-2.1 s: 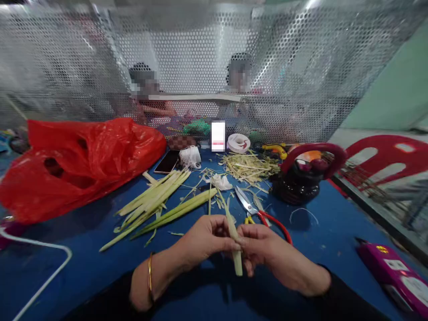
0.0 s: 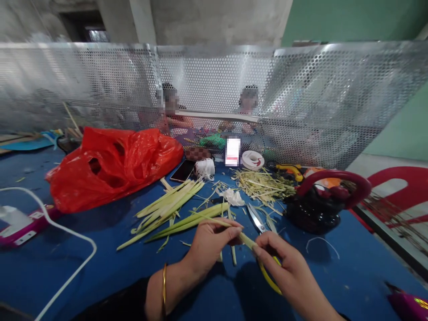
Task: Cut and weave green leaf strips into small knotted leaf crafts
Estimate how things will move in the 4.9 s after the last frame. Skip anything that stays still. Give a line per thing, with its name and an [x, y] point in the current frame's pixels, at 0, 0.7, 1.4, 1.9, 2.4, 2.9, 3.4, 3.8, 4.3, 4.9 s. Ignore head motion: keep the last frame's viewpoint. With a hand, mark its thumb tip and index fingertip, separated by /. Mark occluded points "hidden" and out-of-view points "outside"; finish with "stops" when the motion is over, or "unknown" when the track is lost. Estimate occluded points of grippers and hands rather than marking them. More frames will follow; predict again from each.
scissors with red and yellow handles: [263, 231] [263, 231] [263, 231] [263, 231] [263, 231] [265, 233] [277, 227] [271, 232] [261, 239] [261, 242]
pale green tapered leaf strip: [242, 237] [242, 228] [239, 237] [233, 228] [226, 225] [223, 215] [221, 212] stops
left hand: [245, 229]/[243, 229] [230, 212]/[233, 217] [252, 242]/[245, 241] [245, 229]/[237, 233] [248, 236]/[238, 235] [236, 218]/[229, 217] [233, 216]/[228, 215] [233, 217]/[228, 215] [237, 221]/[231, 219] [239, 224]/[233, 219]
right hand: [253, 247]/[256, 257] [263, 237]/[261, 235] [261, 242]/[260, 243] [263, 237]/[258, 239] [256, 242]/[256, 251] [285, 261]/[270, 232] [286, 242]/[279, 223] [272, 258]/[263, 227] [268, 272]/[254, 234] [267, 269]/[253, 235]

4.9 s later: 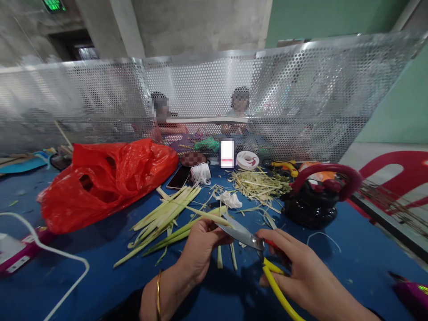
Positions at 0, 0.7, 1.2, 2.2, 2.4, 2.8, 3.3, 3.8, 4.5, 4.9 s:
left hand: [235, 228]/[229, 223] [236, 228]/[230, 224] [224, 220]/[222, 220] [231, 224]/[224, 225] [229, 223]/[224, 224] [223, 217]/[224, 219] [230, 220]/[226, 222] stops

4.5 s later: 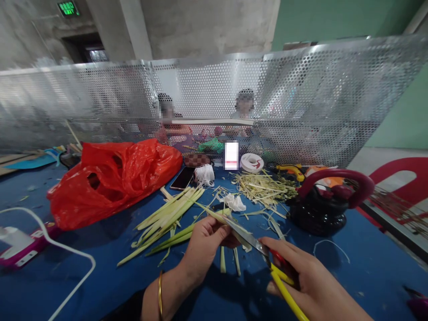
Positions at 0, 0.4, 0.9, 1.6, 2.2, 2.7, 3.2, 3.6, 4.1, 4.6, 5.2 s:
scissors with red and yellow handles: [263, 250] [263, 251] [269, 241] [269, 252] [252, 264] stops
pale green tapered leaf strip: [221, 219] [221, 221] [230, 226] [228, 224] [229, 230] [227, 226] [198, 252] [203, 264] [206, 261] [214, 260] [213, 255]
left hand: [236, 222]/[236, 226] [235, 221]/[236, 226] [238, 227]/[237, 233] [230, 222]/[231, 225] [226, 218]/[227, 221] [212, 205]/[213, 208] [205, 200]/[207, 205] [220, 214]/[223, 221] [219, 213]/[223, 219] [229, 219]/[232, 222] [224, 215]/[227, 216]
right hand: [269, 277]/[257, 241] [268, 273]/[253, 241] [271, 260]/[265, 233] [280, 263]/[275, 251] [236, 244]/[245, 259] [244, 245]/[249, 261] [261, 233]/[260, 240] [258, 206]/[256, 212] [284, 198]/[288, 200] [228, 223]/[234, 229] [222, 234]/[222, 235]

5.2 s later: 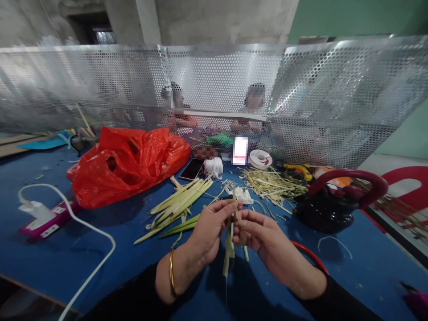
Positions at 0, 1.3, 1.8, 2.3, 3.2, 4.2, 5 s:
pale green tapered leaf strip: [229, 239] [199, 212] [206, 225] [212, 229] [213, 234] [217, 234] [223, 240]
pale green cut leaf strip: [231, 238] [231, 238] [231, 238] [229, 237] [208, 252] [210, 254] hidden
narrow pale leaf strip: [246, 252] [246, 252] [246, 252] [246, 252] [246, 252] [238, 220] [220, 249]
left hand: [240, 204]/[241, 206] [194, 180]/[196, 178] [209, 188]/[210, 189] [215, 193]/[216, 194] [215, 195]/[218, 196] [225, 198]/[229, 201] [226, 196]/[233, 200]
right hand: [239, 220]/[237, 221] [239, 239]/[245, 253] [277, 197]/[273, 186] [227, 237]/[223, 228] [239, 220]/[233, 220] [279, 195]/[255, 194] [235, 218]/[231, 215]

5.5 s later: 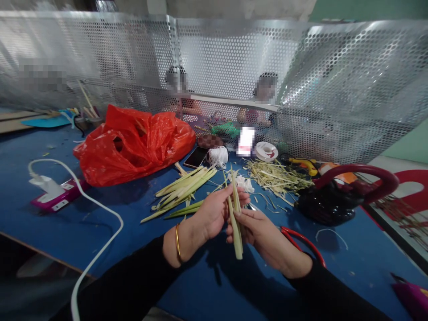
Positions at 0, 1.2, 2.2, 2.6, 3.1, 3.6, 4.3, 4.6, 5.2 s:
pale green tapered leaf strip: [235, 218] [228, 207] [225, 203] [225, 204] [226, 209] [230, 202] [220, 210] [220, 211] [221, 215]
left hand: [232, 185]/[242, 190] [226, 183]/[231, 184] [226, 184]/[229, 186] [221, 181]/[227, 184] [225, 183]/[228, 189] [232, 187]/[239, 189] [225, 174]/[225, 183] [221, 169]/[225, 182] [240, 183]/[238, 196]
right hand: [232, 210]/[228, 221] [226, 234]/[231, 222] [229, 215]/[231, 230] [230, 215]/[231, 231] [225, 223]/[225, 241] [230, 216]/[228, 233] [216, 232]/[216, 254] [217, 234]/[215, 255] [240, 220]/[238, 219]

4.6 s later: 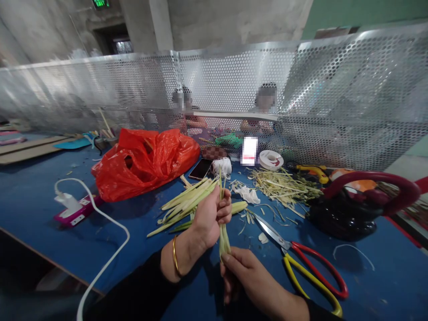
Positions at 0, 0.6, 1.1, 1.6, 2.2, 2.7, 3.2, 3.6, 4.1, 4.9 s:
pale green tapered leaf strip: [223, 225] [223, 229] [244, 226] [266, 223] [280, 235] [275, 227] [275, 230] [273, 230] [271, 229] [261, 232]
left hand: [222, 182]/[227, 195] [241, 196]/[240, 209] [263, 219]/[267, 241] [268, 220]/[264, 241] [280, 231]/[274, 250] [264, 232]/[261, 240] [259, 244]/[270, 243] [260, 237]/[273, 244] [260, 225]/[267, 241] [260, 228]/[255, 248]
right hand: [220, 249]/[220, 272] [243, 234]/[243, 234] [254, 216]/[256, 222] [271, 226]/[268, 221] [281, 229]/[282, 237] [302, 213]/[304, 221] [303, 212]/[307, 220] [302, 212]/[305, 220] [302, 212]/[305, 220] [290, 221]/[291, 229]

